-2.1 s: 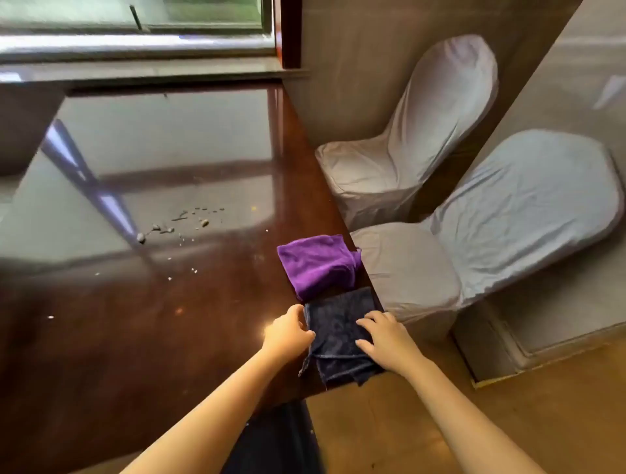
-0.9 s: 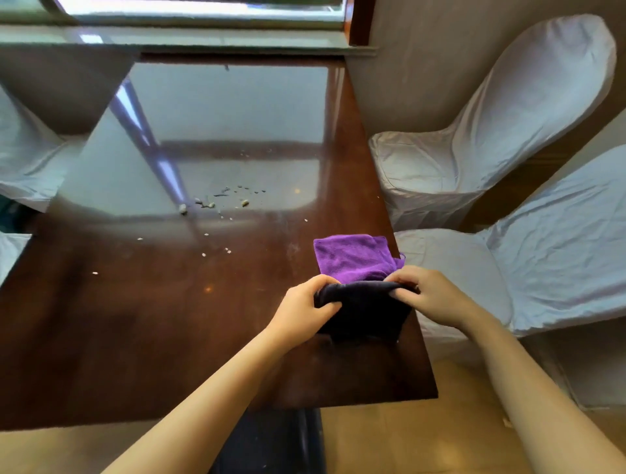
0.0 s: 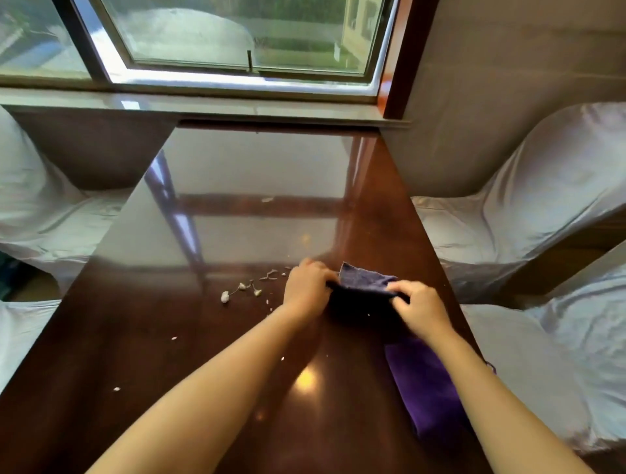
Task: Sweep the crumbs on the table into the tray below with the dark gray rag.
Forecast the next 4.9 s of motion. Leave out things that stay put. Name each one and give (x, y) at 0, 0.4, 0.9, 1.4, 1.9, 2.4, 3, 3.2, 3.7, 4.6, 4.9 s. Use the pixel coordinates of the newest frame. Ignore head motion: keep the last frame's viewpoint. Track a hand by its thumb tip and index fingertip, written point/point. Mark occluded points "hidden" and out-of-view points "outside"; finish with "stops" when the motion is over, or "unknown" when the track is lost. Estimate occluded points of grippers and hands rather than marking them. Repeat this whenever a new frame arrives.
dark gray rag: (364, 293) (354, 303) (356, 289) (307, 269) (256, 279) (232, 333) (243, 383) (305, 330) (400, 270) (275, 351) (276, 353)
white crumbs: (249, 289) (249, 289) (249, 289) (252, 293) (236, 307) (217, 375) (229, 427) stops
left hand: (325, 284)/(340, 278) (292, 324)/(295, 294) (144, 300)/(136, 279) (147, 299)/(137, 277) (146, 299)/(137, 277) (146, 298)/(138, 277) (218, 297)/(215, 272) (243, 302)/(239, 275) (244, 301)/(239, 273) (242, 301)/(238, 276) (222, 326)/(220, 296)
right hand: (395, 300)/(385, 290) (341, 316)/(350, 287) (331, 287)/(358, 266) (294, 267)/(297, 247) (246, 279)/(236, 262) (227, 341)/(209, 321) (258, 371)/(243, 362) (322, 326)/(311, 313) (407, 261)/(406, 253) (266, 362)/(254, 351) (262, 352)/(254, 337)

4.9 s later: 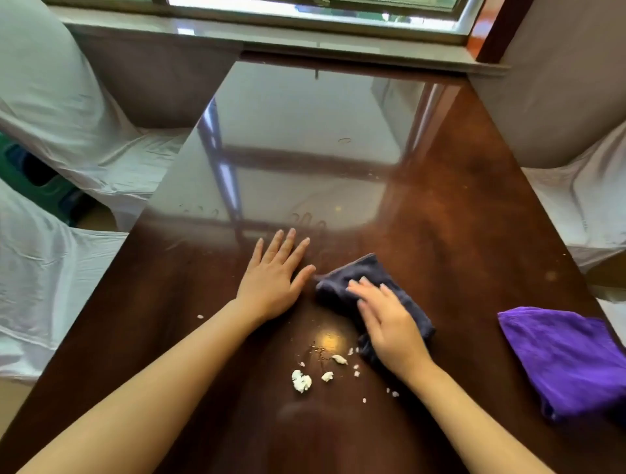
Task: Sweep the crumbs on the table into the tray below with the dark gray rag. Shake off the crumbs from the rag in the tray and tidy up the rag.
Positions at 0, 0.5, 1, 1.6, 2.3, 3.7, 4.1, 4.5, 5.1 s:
dark gray rag: (375, 303) (329, 246) (329, 331) (235, 271) (328, 372) outside outside outside outside
white crumbs: (323, 373) (323, 373) (320, 389) (326, 398) (350, 411) outside outside outside outside
left hand: (310, 266)/(306, 235) (271, 347)/(271, 309) (246, 391)/(241, 348) (228, 425)/(221, 373) (229, 423)/(218, 371) (227, 419)/(219, 369) (238, 434)/(215, 380) stops
right hand: (359, 300)/(348, 283) (308, 261)/(301, 238) (316, 354)/(297, 336) (218, 275)/(210, 264) (327, 390)/(302, 387) outside outside outside outside

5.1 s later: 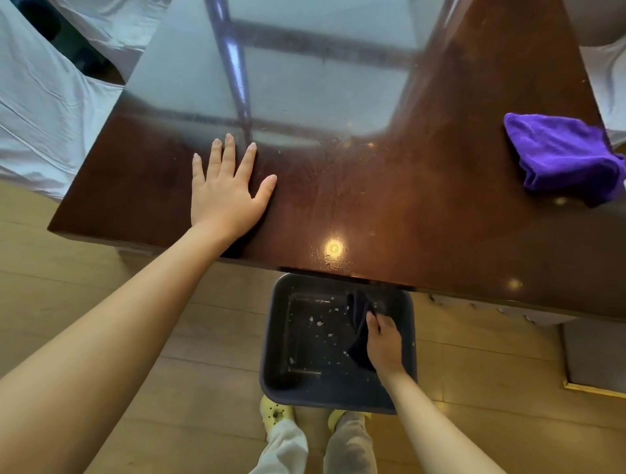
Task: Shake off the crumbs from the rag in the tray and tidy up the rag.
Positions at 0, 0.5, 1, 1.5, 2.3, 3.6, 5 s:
dark gray rag: (360, 330) (357, 334) (352, 344) (328, 347) (317, 347) (323, 346) (428, 315)
left hand: (270, 177)/(248, 142) (268, 175)/(247, 142) (294, 343)/(306, 331) (323, 345)/(324, 337) (319, 332)/(316, 324) (315, 334)/(312, 330) (434, 304)/(435, 302)
right hand: (370, 315)/(361, 326) (364, 310)/(356, 317) (366, 323)/(349, 321) (360, 326)/(350, 330) (349, 320)/(350, 306) (342, 346)/(349, 339) (561, 328)/(555, 308)

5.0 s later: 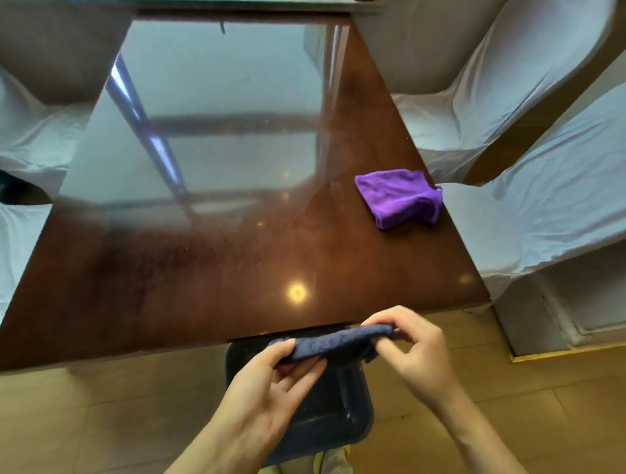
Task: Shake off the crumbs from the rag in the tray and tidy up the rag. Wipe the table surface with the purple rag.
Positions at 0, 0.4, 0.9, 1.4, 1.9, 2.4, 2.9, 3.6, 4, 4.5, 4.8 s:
dark gray rag: (335, 346) (427, 279) (416, 276) (412, 264) stops
purple rag: (399, 197) (399, 197) (399, 197) (397, 196) (395, 185) (377, 149) (284, 141) (269, 129) (210, 145) (180, 169) (186, 194)
left hand: (298, 346)/(300, 344) (403, 254)/(414, 255) (411, 247)/(414, 235) (352, 223)/(339, 205) (158, 212)/(137, 203) (172, 214)/(150, 197) (170, 207)/(152, 203) (174, 221)/(158, 209) (173, 220)/(157, 208) (165, 223)/(129, 207) (154, 246)/(127, 234)
right hand: (377, 337)/(363, 327) (463, 255)/(459, 254) (444, 234)/(436, 223) (388, 211)/(379, 191) (365, 189)/(371, 163) (346, 144)/(357, 131) (248, 140)/(256, 123) (235, 124)/(247, 109) (172, 152)/(174, 132) (145, 181)/(141, 160) (151, 210)/(143, 186)

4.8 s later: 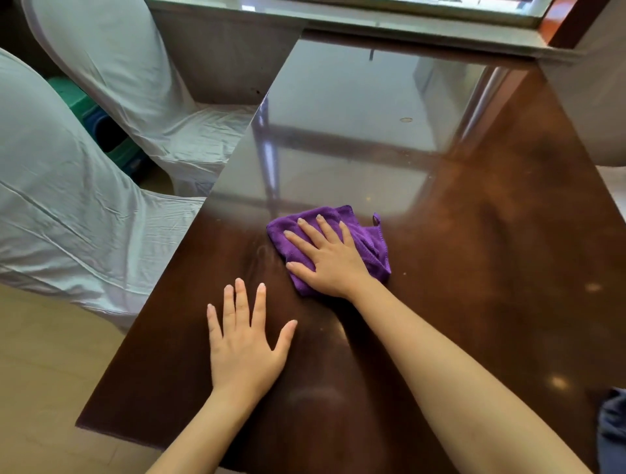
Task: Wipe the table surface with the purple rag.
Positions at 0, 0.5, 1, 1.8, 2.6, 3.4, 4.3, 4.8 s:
purple rag: (329, 248) (406, 362) (493, 382) (447, 361) (330, 354) (368, 449) outside outside
left hand: (291, 320)/(257, 284) (302, 354)/(267, 316) (303, 356)/(267, 317) (305, 363)/(269, 317) (251, 389)/(240, 335) outside/(347, 439) outside outside
right hand: (289, 261)/(286, 227) (354, 367)/(352, 319) (435, 374)/(435, 329) (393, 345)/(401, 305) (289, 365)/(294, 319) outside/(364, 439) outside outside

